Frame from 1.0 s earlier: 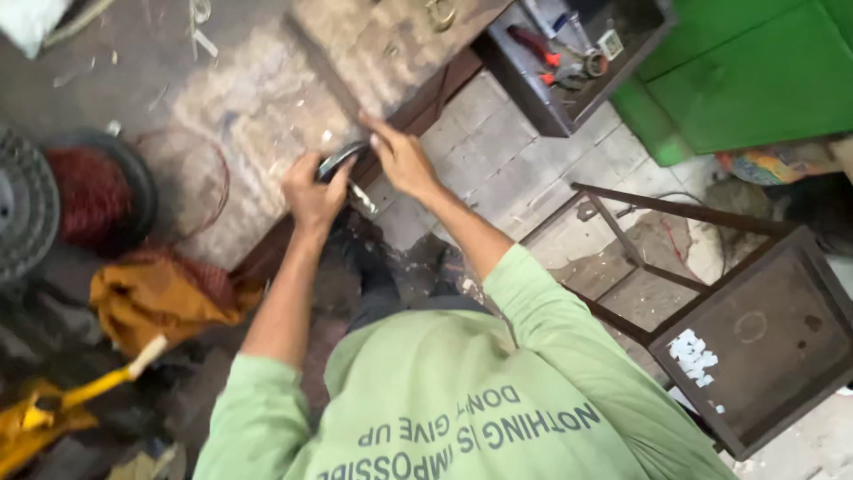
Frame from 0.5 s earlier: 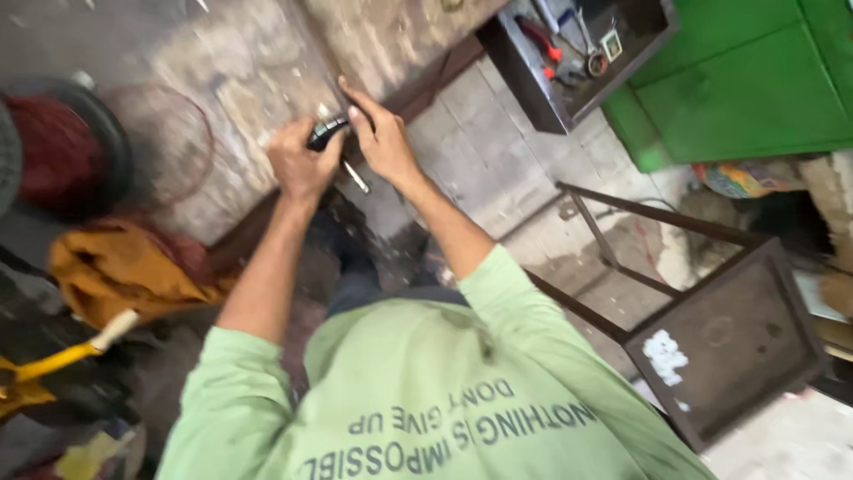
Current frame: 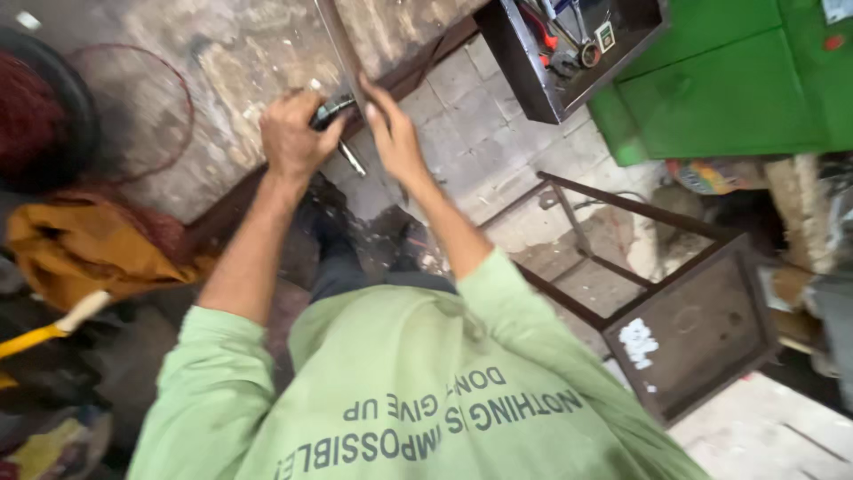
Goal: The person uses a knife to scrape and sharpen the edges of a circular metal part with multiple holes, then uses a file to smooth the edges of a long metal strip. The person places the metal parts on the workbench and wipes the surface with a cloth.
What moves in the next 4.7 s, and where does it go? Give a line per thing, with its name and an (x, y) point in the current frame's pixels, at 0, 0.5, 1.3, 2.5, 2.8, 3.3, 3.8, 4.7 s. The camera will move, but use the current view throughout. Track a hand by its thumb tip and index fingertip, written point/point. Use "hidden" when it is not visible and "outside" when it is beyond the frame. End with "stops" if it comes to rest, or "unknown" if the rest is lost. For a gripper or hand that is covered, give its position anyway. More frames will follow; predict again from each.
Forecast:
round perforated metal stator with shaft: (328, 112) (322, 103) (338, 135) (338, 129) (322, 125) (317, 114) (339, 119) (355, 1)
long flat metal file: (353, 73) (352, 88) (373, 110) (411, 190) (343, 51) (347, 47) (366, 73) outside
left hand: (347, 122)/(328, 112) (341, 118)/(324, 106) (337, 124)/(327, 118) (340, 128)/(323, 122) (324, 118)/(308, 104) (332, 120)/(313, 113) (350, 119)/(327, 116) outside
right hand: (372, 119)/(367, 93) (376, 140)/(367, 114) (394, 151)/(387, 124) (413, 220)/(408, 192) (352, 82)/(345, 53) (358, 91)/(353, 61) (376, 113)/(374, 88) outside

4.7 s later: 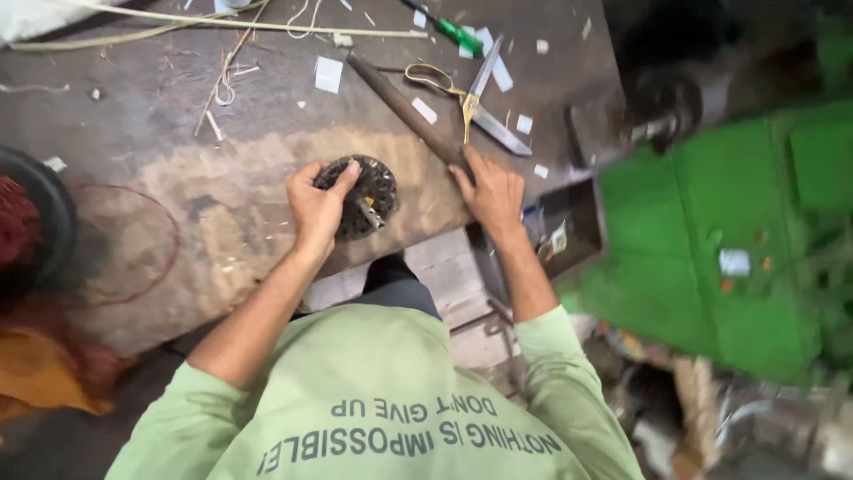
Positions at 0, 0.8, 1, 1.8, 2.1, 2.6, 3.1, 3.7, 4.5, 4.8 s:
round perforated metal stator with shaft: (359, 197) (403, 133) (394, 132) stops
long flat metal file: (420, 124) (426, 93) (419, 94) (426, 96) stops
orange cloth rag: (47, 369) (47, 369) (47, 369) (47, 369) (47, 369) (66, 402) (358, 209) (309, 168) (323, 179) (261, 393)
left hand: (356, 171)/(347, 174) (384, 96)/(369, 104) (369, 103)/(344, 102) (153, 240)/(123, 221) (84, 351)/(51, 334) outside (301, 286)/(292, 245) (315, 448)/(295, 442) outside/(401, 476) (355, 445)/(344, 442)
right hand: (453, 168)/(465, 146) (451, 120)/(470, 96) (462, 116)/(479, 92) (194, 247)/(177, 228) (104, 303)/(55, 279) (44, 438)/outside (344, 255)/(333, 221) (295, 168)/(253, 156) (296, 179)/(266, 160) (267, 379)/(251, 407)

